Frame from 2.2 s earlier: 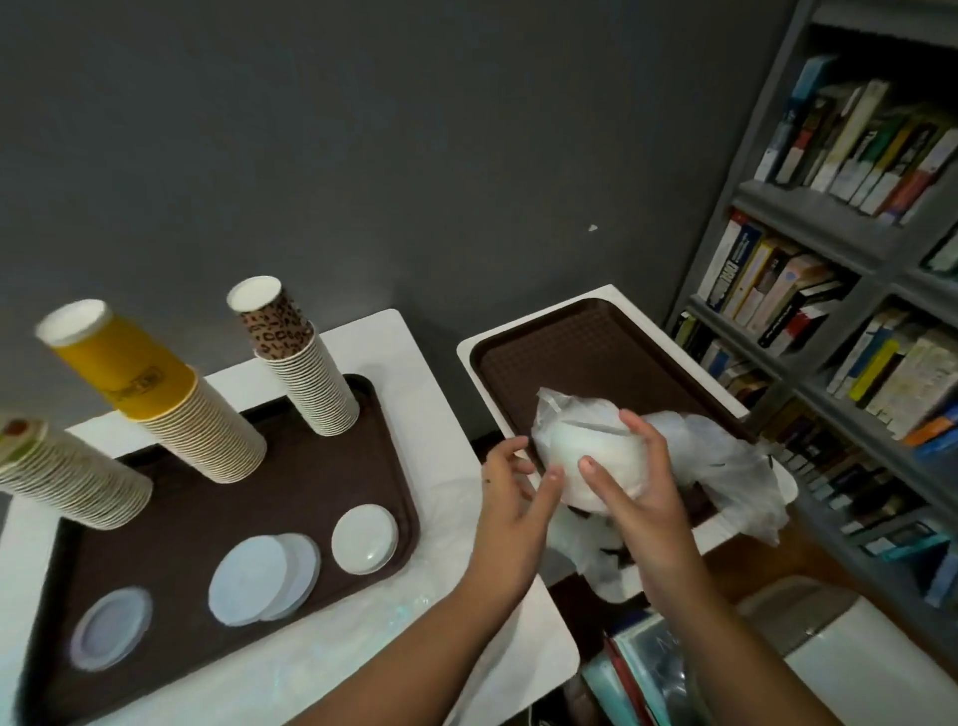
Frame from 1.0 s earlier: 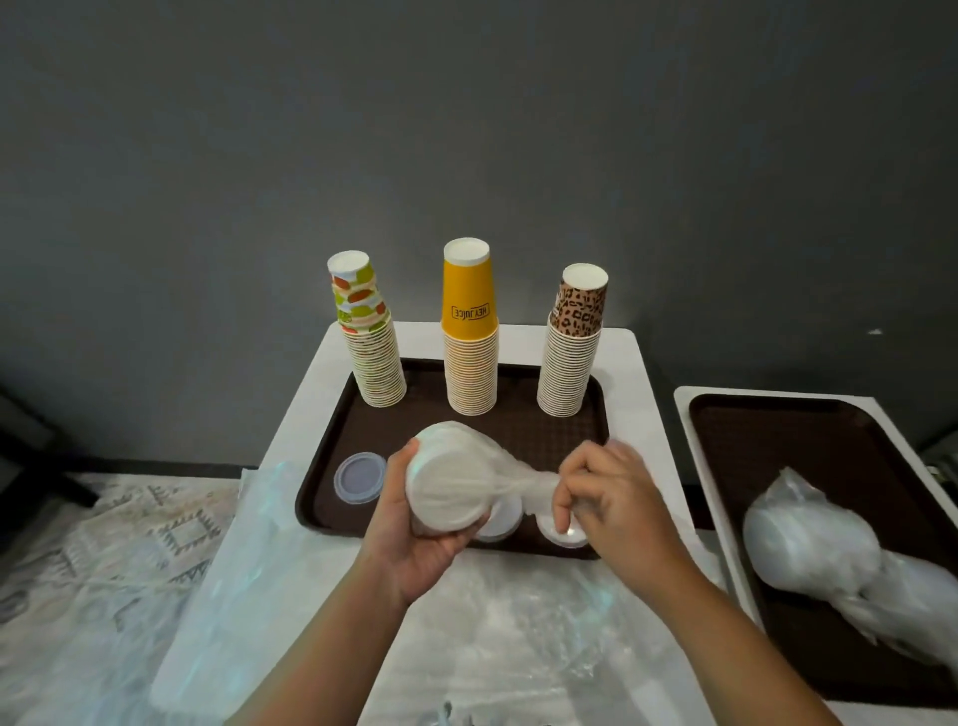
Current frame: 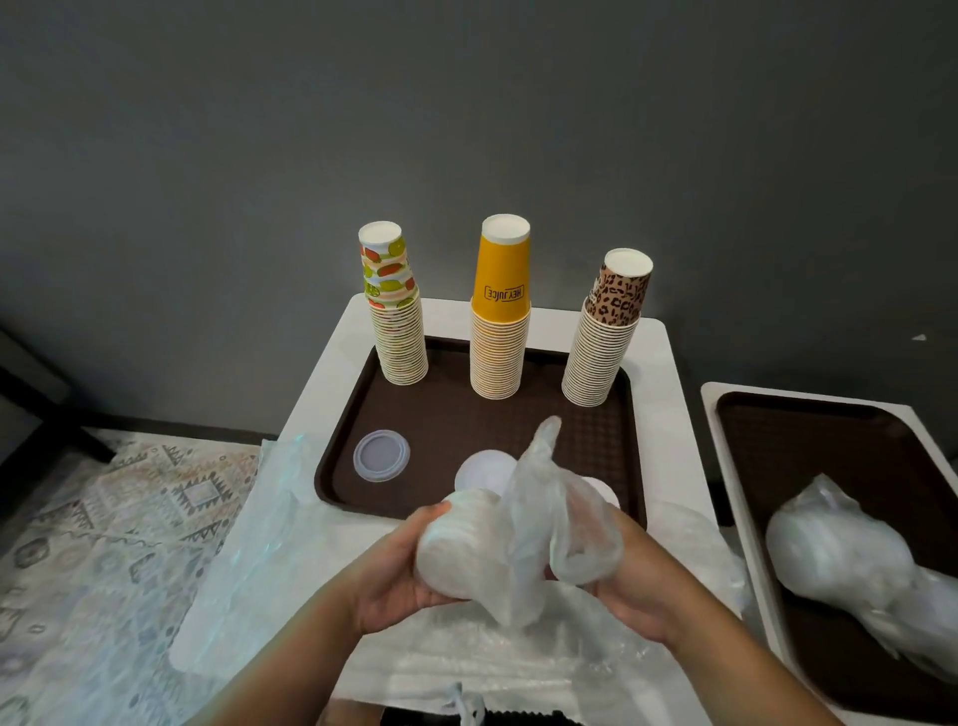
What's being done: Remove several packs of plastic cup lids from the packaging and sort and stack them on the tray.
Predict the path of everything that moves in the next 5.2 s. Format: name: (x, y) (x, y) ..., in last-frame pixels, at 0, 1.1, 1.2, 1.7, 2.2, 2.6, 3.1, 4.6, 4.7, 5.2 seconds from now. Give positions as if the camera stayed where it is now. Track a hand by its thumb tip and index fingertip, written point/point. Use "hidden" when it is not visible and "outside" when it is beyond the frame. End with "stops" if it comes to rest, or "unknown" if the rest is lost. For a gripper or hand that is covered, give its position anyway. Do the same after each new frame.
stack of white cup lids: (467, 548) (483, 599) (488, 597) (458, 605) (469, 594) (463, 579) (452, 567) (453, 568) (451, 568) (434, 553)
clear plastic bag: (527, 531) (498, 572) (508, 575) (466, 588) (480, 585) (476, 590) (464, 591) (461, 596) (466, 595) (456, 580)
left hand: (449, 507)/(483, 518) (426, 503)/(420, 503) (441, 530)/(430, 523) (415, 565)/(412, 561) (432, 560)/(424, 559) (412, 553)/(412, 553) (397, 549)/(415, 545) (407, 546)/(404, 527) (447, 558)/(434, 522) (458, 573)/(422, 514)
right hand: (530, 517)/(508, 509) (551, 537)/(557, 546) (553, 537)/(560, 538) (486, 576)/(500, 568) (509, 523)/(487, 524) (519, 567)/(500, 565) (498, 553)/(503, 563) (479, 613)/(488, 547) (485, 605)/(490, 557) (462, 578)/(462, 564)

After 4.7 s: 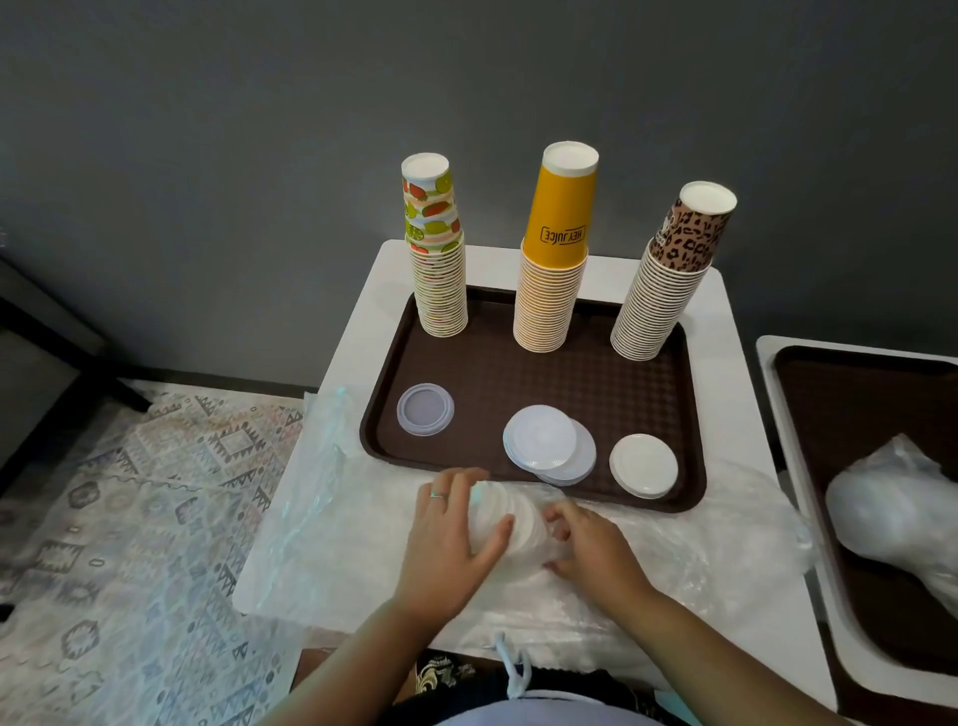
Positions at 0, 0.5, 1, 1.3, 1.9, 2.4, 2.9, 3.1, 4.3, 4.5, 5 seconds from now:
stack of white cup lids: (506, 524) (491, 510) (485, 515) (473, 509) (465, 505) (452, 505) (483, 525) (484, 526) (629, 474) (650, 470) (716, 488)
clear plastic bag: (509, 546) (500, 532) (495, 539) (488, 536) (480, 533) (483, 537) (493, 570) stops
left hand: (507, 516)/(489, 479) (519, 531)/(474, 470) (517, 549)/(461, 473) (509, 529)/(457, 469) (497, 523)/(452, 470) (484, 513)/(442, 469) (450, 496)/(464, 490) (445, 495)/(474, 484) (632, 496)/(638, 423) (653, 489)/(655, 415) (663, 408)/(655, 344)
right hand: (538, 559)/(541, 512) (517, 534)/(517, 521) (504, 524)/(510, 518) (500, 528)/(497, 517) (491, 506)/(498, 510) (498, 510)/(500, 483) (466, 528)/(488, 471) (470, 518)/(481, 482) (655, 472)/(633, 433) (678, 472)/(655, 431) (731, 484)/(716, 448)

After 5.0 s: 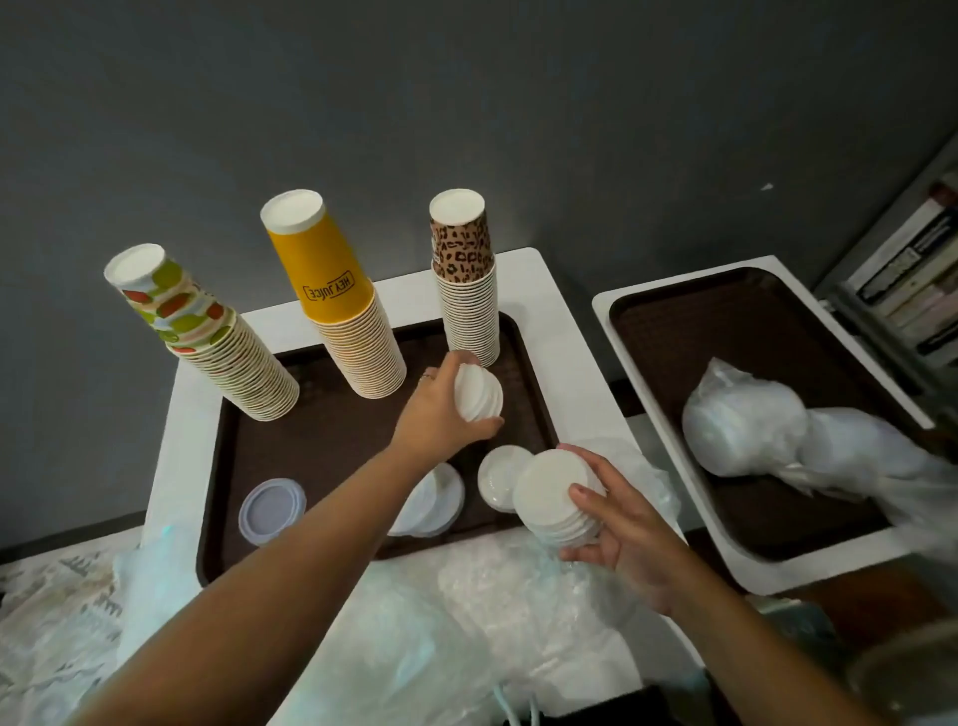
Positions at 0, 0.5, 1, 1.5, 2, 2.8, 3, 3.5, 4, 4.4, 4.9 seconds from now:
stack of white cup lids: (558, 497) (600, 491) (564, 490) (539, 506) (572, 494) (613, 475) (601, 440) (522, 368) (489, 388) (480, 394) (482, 397)
small stack of white cup lids: (476, 394) (493, 390) (491, 392) (491, 392) (491, 392) (491, 392) (491, 392) (489, 395) (489, 416) stops
left hand: (503, 422)/(477, 360) (505, 420)/(492, 362) (566, 541)/(580, 396) (550, 536)/(553, 458) (553, 495)/(539, 431) (546, 508)/(528, 424) (519, 431)/(489, 374) (492, 417)/(485, 385) (474, 397)/(456, 374) stops
right hand: (563, 492)/(553, 450) (612, 491)/(599, 450) (558, 479)/(561, 443) (559, 485)/(536, 460) (583, 464)/(564, 446) (614, 474)/(616, 442) (606, 430)/(613, 409) (542, 339)/(531, 346) (490, 373)/(493, 356) (485, 384)/(478, 355) (485, 389)/(483, 354)

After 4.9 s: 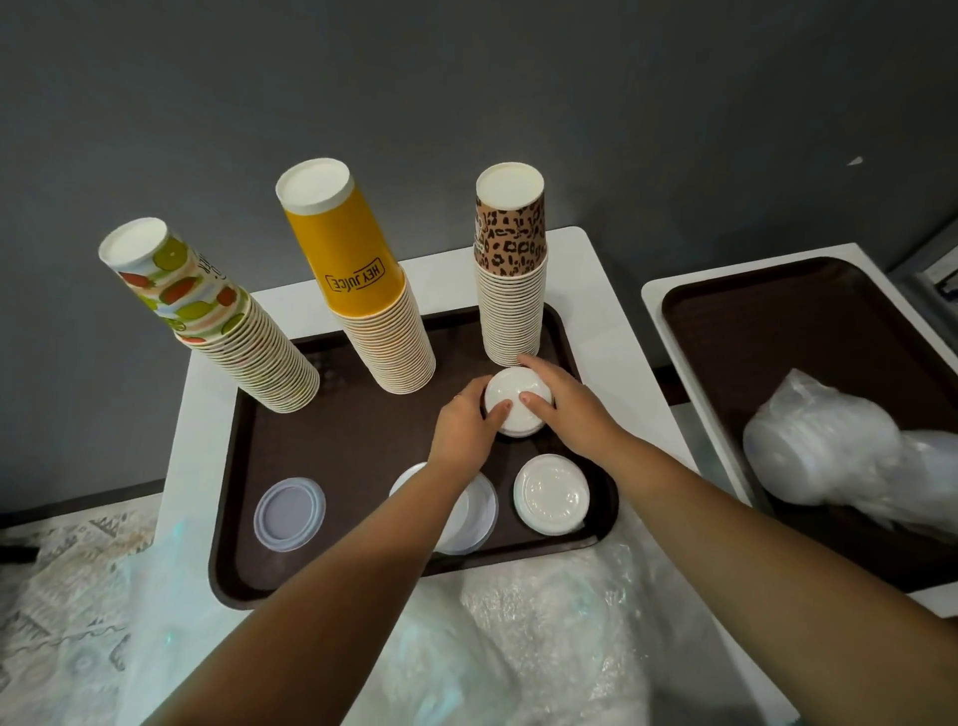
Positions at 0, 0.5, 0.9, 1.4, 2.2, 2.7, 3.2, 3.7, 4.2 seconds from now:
clear plastic bag: (434, 659) (434, 659) (434, 659) (434, 659) (434, 659) (434, 659) (434, 659) (434, 659) (364, 659)
stack of translucent cup lids: (820, 445) (820, 445) (820, 445) (820, 445) (839, 451) (848, 488) (841, 428) (588, 519) (540, 639)
clear plastic bag: (822, 439) (822, 439) (822, 439) (822, 439) (833, 442) (849, 483) (828, 438) (587, 530) (537, 644)
left hand: (505, 398)/(494, 372) (463, 452)/(439, 408) (545, 493)/(528, 437) (751, 450)/(728, 395) (833, 506)/(831, 419) (805, 420)/(820, 419) (772, 386)/(775, 374) (500, 691)/(480, 643) (415, 683)/(429, 641)
right hand: (521, 392)/(520, 351) (544, 415)/(545, 374) (597, 467)/(582, 440) (790, 453)/(790, 426) (846, 468)/(843, 460) (839, 429)/(836, 404) (834, 450)/(852, 369) (586, 542)/(583, 447) (519, 672)/(529, 520)

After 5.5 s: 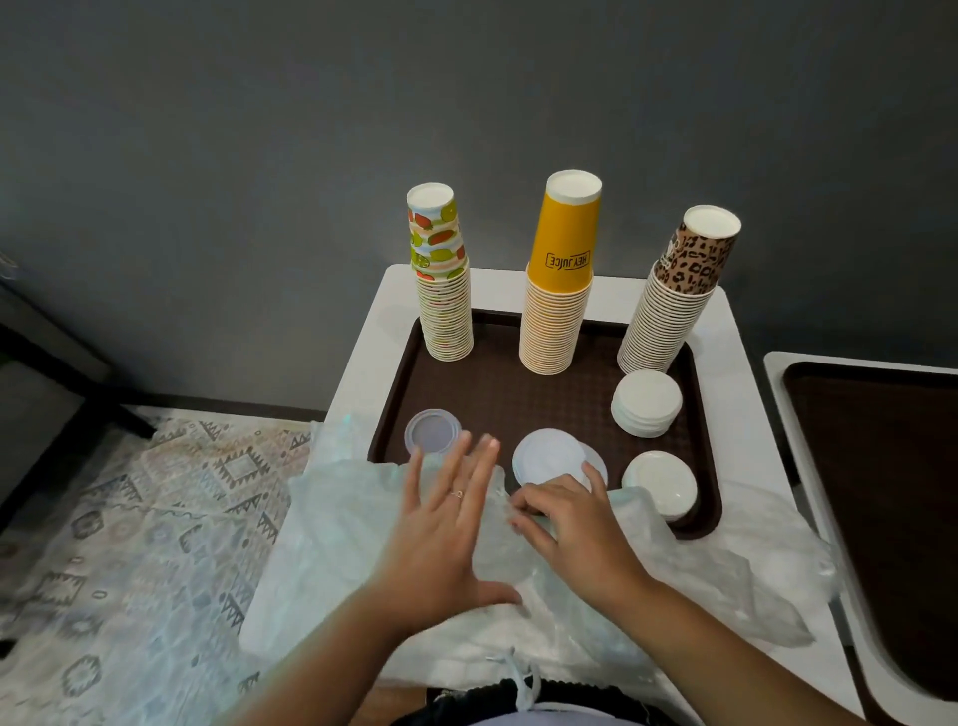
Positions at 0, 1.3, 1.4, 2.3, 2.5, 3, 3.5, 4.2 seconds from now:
clear plastic bag: (427, 524) (420, 591) stops
stack of translucent cup lids: (614, 554) (642, 589) (648, 592) (601, 567) (582, 535) (530, 592) (562, 618) (558, 622)
clear plastic bag: (629, 551) (639, 591) (645, 594) (597, 571) (580, 543) (532, 595) (570, 596) (569, 584)
left hand: (521, 592)/(488, 450) (494, 601)/(510, 543) (497, 593)/(512, 543) (499, 586)/(504, 531) (533, 589)/(520, 526) (524, 552)/(513, 496) (556, 538)/(547, 521) (545, 538)/(514, 496)
right hand: (508, 507)/(510, 508) (595, 574)/(627, 473) (608, 573)/(633, 479) (577, 569)/(620, 492) (569, 547)/(602, 451) (546, 598)/(556, 485) (598, 563)/(608, 550) (607, 539)/(597, 529)

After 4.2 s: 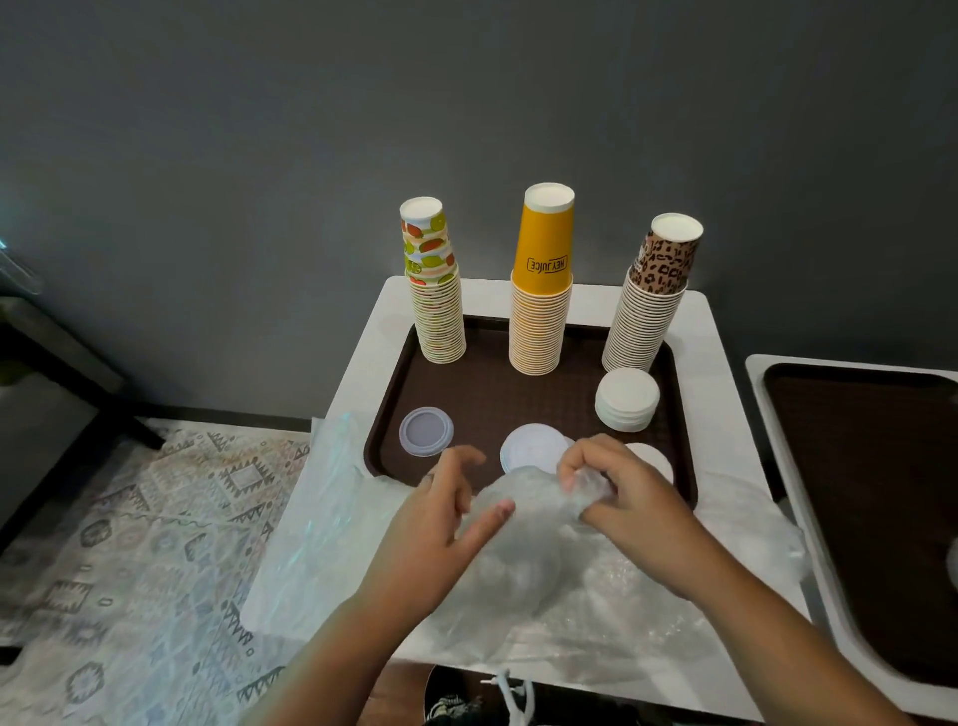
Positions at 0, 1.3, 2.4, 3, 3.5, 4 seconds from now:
stack of translucent cup lids: (521, 569) (502, 577) (455, 569) (492, 557) (480, 546) (490, 551)
clear plastic bag: (531, 536) (489, 522) (452, 544) (486, 535) (480, 543) (491, 559)
left hand: (514, 502)/(491, 470) (496, 504)/(495, 504) (400, 504)/(393, 498) (435, 503)/(419, 500) (419, 510)/(425, 506) (418, 525)/(416, 497)
right hand: (575, 510)/(562, 494) (479, 510)/(472, 466) (523, 502)/(512, 499) (505, 536)/(528, 478) (555, 529)/(547, 524) (537, 516)/(519, 522)

